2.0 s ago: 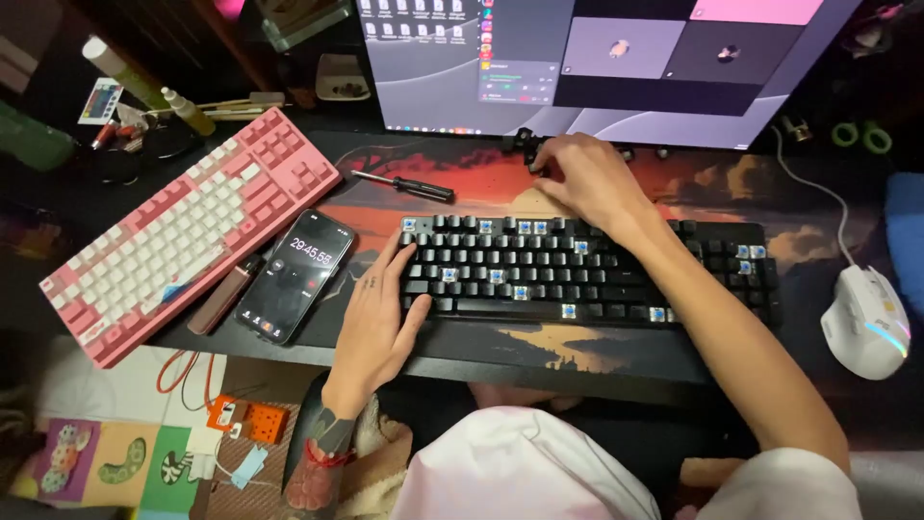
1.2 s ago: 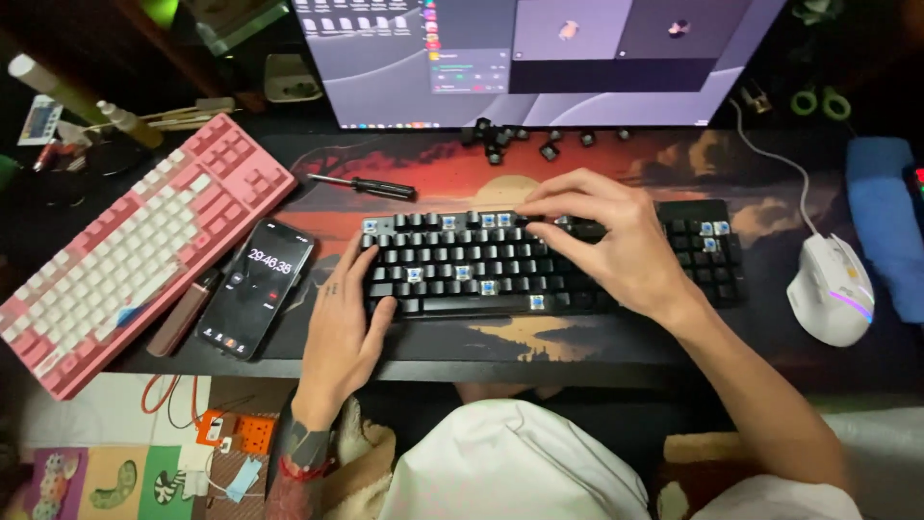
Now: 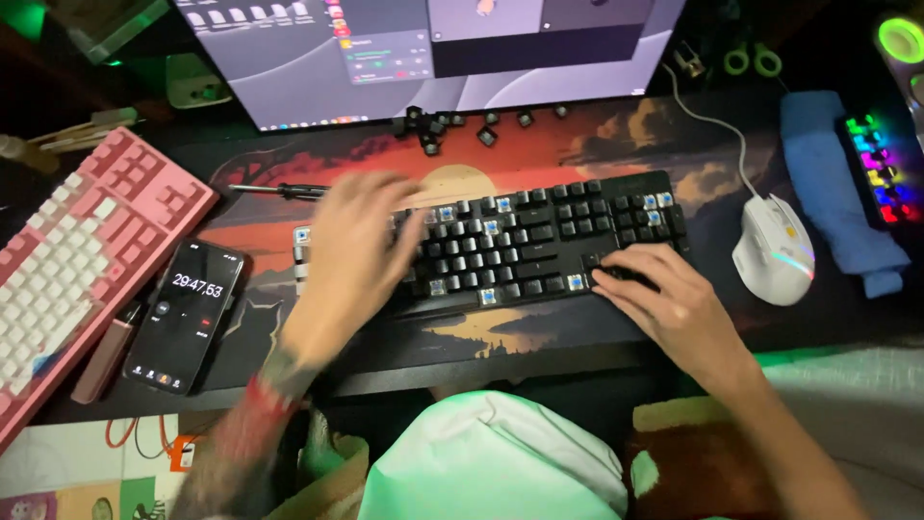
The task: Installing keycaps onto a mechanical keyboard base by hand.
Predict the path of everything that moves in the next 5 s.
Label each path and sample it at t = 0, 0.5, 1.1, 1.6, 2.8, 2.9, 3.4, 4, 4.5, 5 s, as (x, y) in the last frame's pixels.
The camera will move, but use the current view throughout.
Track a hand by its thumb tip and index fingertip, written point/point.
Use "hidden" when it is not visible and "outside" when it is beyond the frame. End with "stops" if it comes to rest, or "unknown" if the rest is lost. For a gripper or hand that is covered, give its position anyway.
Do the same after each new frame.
white wired mouse: (775, 251) (775, 251) (775, 251) (775, 251) (775, 251) (775, 251) (767, 240) stops
black keycap: hidden hidden (501, 271) (503, 295) hidden hidden (485, 297) stops
black keycap: hidden hidden hidden hidden hidden hidden hidden (433, 141) (424, 187) (364, 235)
left hand: (429, 216)/(422, 188) (485, 149)/(491, 134) (497, 290)/(502, 256) (502, 306)/(493, 282) (482, 314)/(477, 297) (481, 313)/(475, 296) (473, 262)/(459, 253) (431, 155)/(431, 139) (419, 213)/(420, 183) (374, 252)/(335, 245)
right hand: (605, 290)/(598, 279) (603, 288)/(600, 285) (595, 296)/(594, 281) (509, 314)/(506, 273) (502, 334)/(485, 304) (503, 340)/(484, 304) (742, 247)/(782, 200) (747, 242)/(767, 201) stops

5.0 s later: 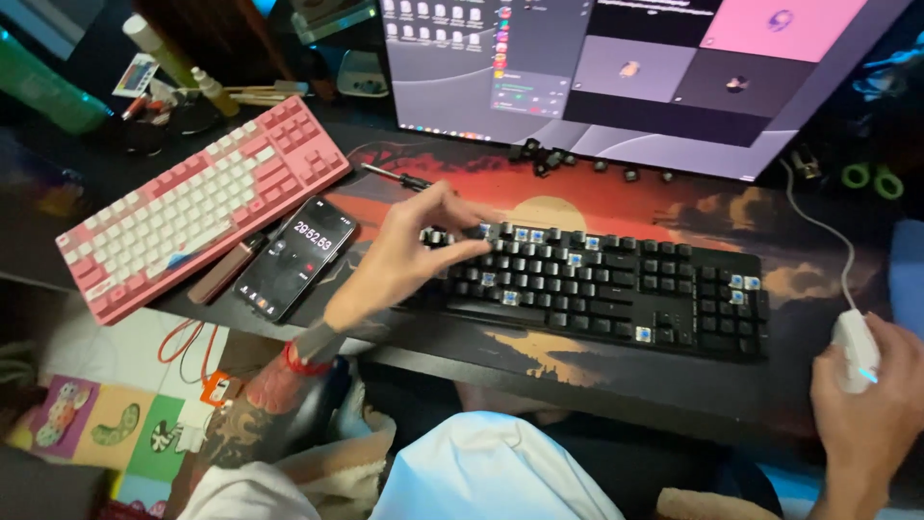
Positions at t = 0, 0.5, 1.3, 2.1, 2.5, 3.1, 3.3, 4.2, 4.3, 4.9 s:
black keycap: (475, 233) (449, 267) (453, 272) (452, 275) (454, 273) (456, 270) (456, 270) (456, 270) hidden hidden
black keycap: hidden hidden hidden hidden hidden (523, 152) (527, 179) (501, 217) (545, 233) (739, 281)
left hand: (490, 246)/(460, 230) (453, 277)/(446, 255) (445, 281)/(447, 275) (444, 300)/(448, 273) (470, 244)/(444, 256) (515, 172)/(532, 136) (523, 179)/(538, 172) (507, 221)/(524, 206) (547, 243)/(561, 225) (746, 283)/(752, 272)

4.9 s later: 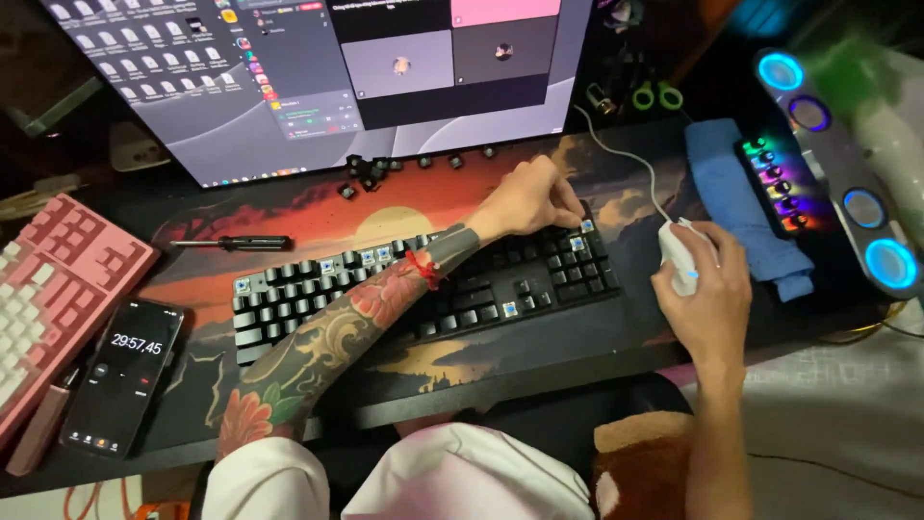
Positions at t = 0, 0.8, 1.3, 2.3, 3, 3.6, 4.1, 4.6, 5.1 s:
black keycap: hidden hidden hidden hidden hidden (354, 179) (355, 224) (358, 217) (352, 221)
left hand: (581, 227)/(582, 215) (584, 232)/(580, 227) (584, 232)/(582, 225) (577, 229)/(577, 227) (563, 208)/(548, 188) (337, 194)/(342, 185) (365, 235)/(359, 218) (355, 232)/(360, 210) (347, 224)/(355, 193)

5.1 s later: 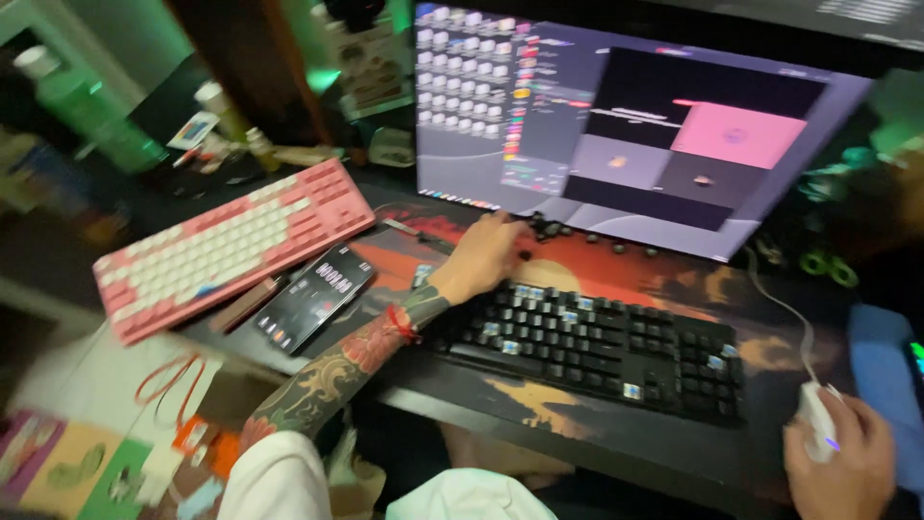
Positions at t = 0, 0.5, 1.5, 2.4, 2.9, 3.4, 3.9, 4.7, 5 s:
white wired mouse: (819, 423) (818, 423) (818, 423) (811, 398) (807, 385) (810, 426) stops
left hand: (513, 258)/(531, 238) (376, 264)/(379, 243) (205, 285)/(186, 273) (145, 322)/(131, 300) (160, 312)/(155, 299) (153, 328)/(155, 305) stops
right hand: (807, 423)/(822, 389) (764, 397)/(776, 363) (805, 419)/(820, 387) (723, 350)/(739, 324) (740, 360)/(755, 334) (800, 424)/(813, 395) stops

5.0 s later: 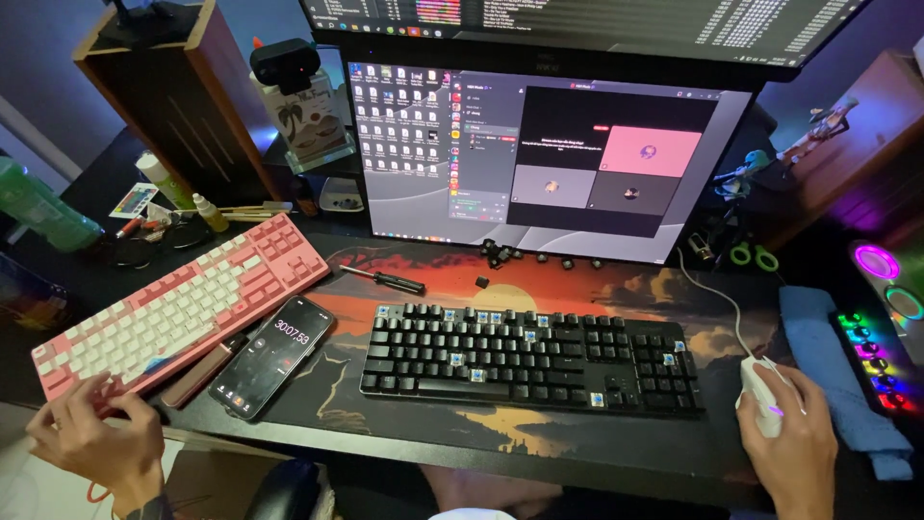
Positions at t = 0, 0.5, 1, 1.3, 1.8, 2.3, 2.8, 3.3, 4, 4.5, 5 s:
left hand: (104, 402)/(105, 378) (100, 404)/(98, 376) (97, 395)/(62, 363) (100, 393)/(71, 366) (102, 393)/(80, 366) (143, 368)/(131, 346) (376, 359)/(384, 333) (399, 364)/(403, 334) (389, 369)/(393, 335) (127, 359)/(118, 345) (123, 365)/(104, 359)
right hand: (750, 399)/(757, 367) (750, 398)/(755, 366) (750, 398)/(755, 369) (749, 395)/(754, 363) (758, 401)/(762, 368) (756, 408)/(757, 371) (750, 405)/(755, 370) (750, 404)/(752, 372) (756, 408)/(764, 366) (759, 403)/(775, 372) (756, 403)/(770, 371)

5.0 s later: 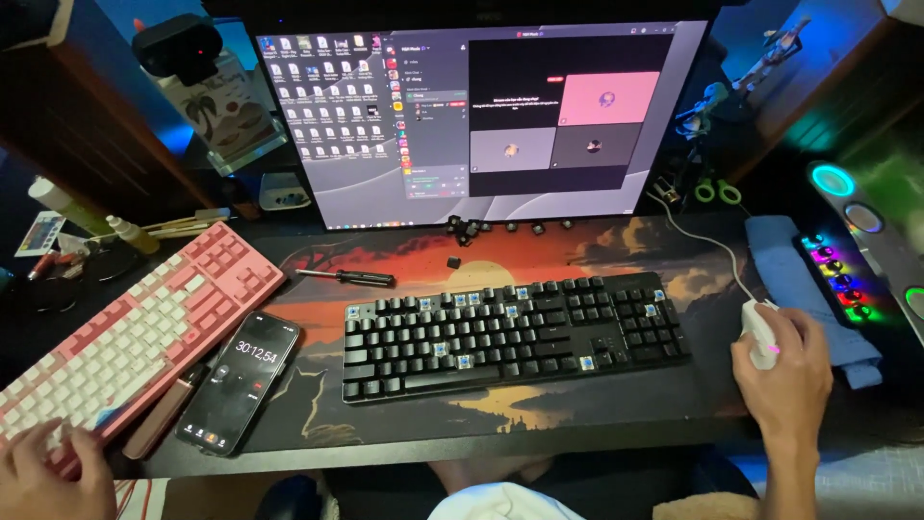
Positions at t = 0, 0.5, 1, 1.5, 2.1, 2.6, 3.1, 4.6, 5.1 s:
white wired mouse: (761, 335) (781, 356) stops
left hand: (76, 428)/(51, 426) (77, 425)/(59, 421) (71, 443)/(63, 438) (65, 457)/(41, 444) (81, 451)/(62, 443) (84, 446)/(74, 438) (71, 442)/(50, 438) (78, 448)/(36, 444) (69, 449)/outside
right hand: (749, 341)/(759, 307) (726, 293)/(728, 268) (304, 323)/(276, 303) (181, 377)/(166, 362) (131, 405)/(115, 382) (139, 350)/(143, 298) (131, 373)/(122, 314) (112, 427)/(94, 386) (141, 393)/(87, 342)

